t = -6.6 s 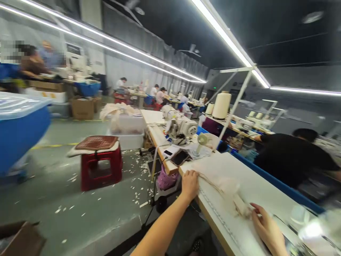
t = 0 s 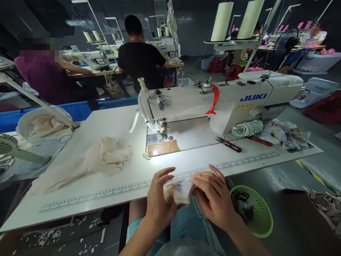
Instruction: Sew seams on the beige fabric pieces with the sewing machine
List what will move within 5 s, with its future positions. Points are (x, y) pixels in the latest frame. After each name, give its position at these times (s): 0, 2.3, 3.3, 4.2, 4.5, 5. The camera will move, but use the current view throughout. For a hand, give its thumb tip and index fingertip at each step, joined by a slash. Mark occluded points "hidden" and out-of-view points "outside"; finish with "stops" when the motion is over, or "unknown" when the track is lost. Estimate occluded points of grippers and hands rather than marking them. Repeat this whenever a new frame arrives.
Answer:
stack of small beige fabric pieces: (180, 191) (235, 193) (236, 200) (201, 203) (162, 165) (149, 146)
left hand: (177, 191)/(174, 179) (231, 199)/(233, 192) (240, 203)/(236, 203) (201, 203)/(193, 219) (168, 170)/(169, 174) (151, 148)/(155, 149)
right hand: (199, 187)/(190, 183) (257, 201)/(258, 203) (250, 206)/(247, 206) (260, 201)/(242, 188) (168, 174)/(164, 160) (150, 146)/(159, 145)

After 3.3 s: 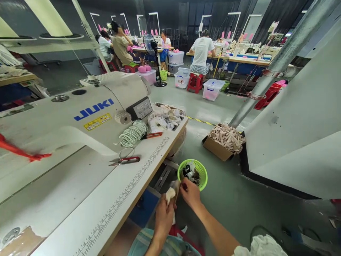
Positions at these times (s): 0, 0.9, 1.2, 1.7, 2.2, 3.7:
stack of small beige fabric pieces: (172, 194) outside outside outside outside outside
left hand: (172, 198)/(172, 197) outside outside outside outside unknown
right hand: (184, 185)/(183, 186) (154, 214)/(145, 207) outside outside outside unknown

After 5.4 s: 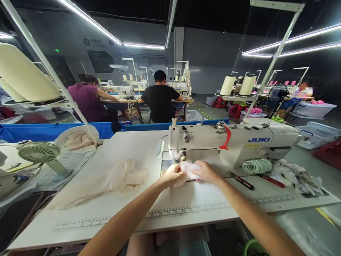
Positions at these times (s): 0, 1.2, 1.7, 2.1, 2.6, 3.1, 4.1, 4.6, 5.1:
pile of long beige fabric pieces: (107, 183) (107, 183) (107, 183) (107, 183) (107, 183) (107, 183) (107, 183) (114, 167) (114, 169)
stack of small beige fabric pieces: (189, 171) (205, 160) (205, 159) (206, 159) (205, 160) (200, 160) (203, 161) stops
left hand: (186, 172)/(182, 173) (199, 162)/(200, 155) (198, 159)/(200, 155) (198, 158)/(200, 159) (196, 153)/(197, 155) (177, 173)/(172, 179) (128, 174)/(133, 168) (118, 162)/(124, 160) (126, 170)/(127, 172)
right hand: (189, 170)/(193, 169) (209, 161)/(207, 158) (211, 158)/(209, 158) (212, 158)/(209, 158) (209, 160)/(208, 160) (210, 159)/(208, 158) (182, 178)/(178, 178) unknown

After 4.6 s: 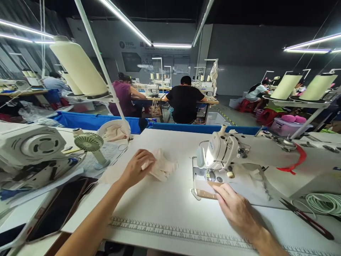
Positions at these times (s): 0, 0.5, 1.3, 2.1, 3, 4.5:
single long beige fabric piece: hidden hidden (157, 171) (173, 199) (175, 201) (176, 200)
left hand: (154, 163)/(157, 161) (158, 172)/(160, 174) (163, 170)/(159, 172) (205, 183)/(201, 184) (203, 183)/(200, 184) (207, 187)/(206, 187)

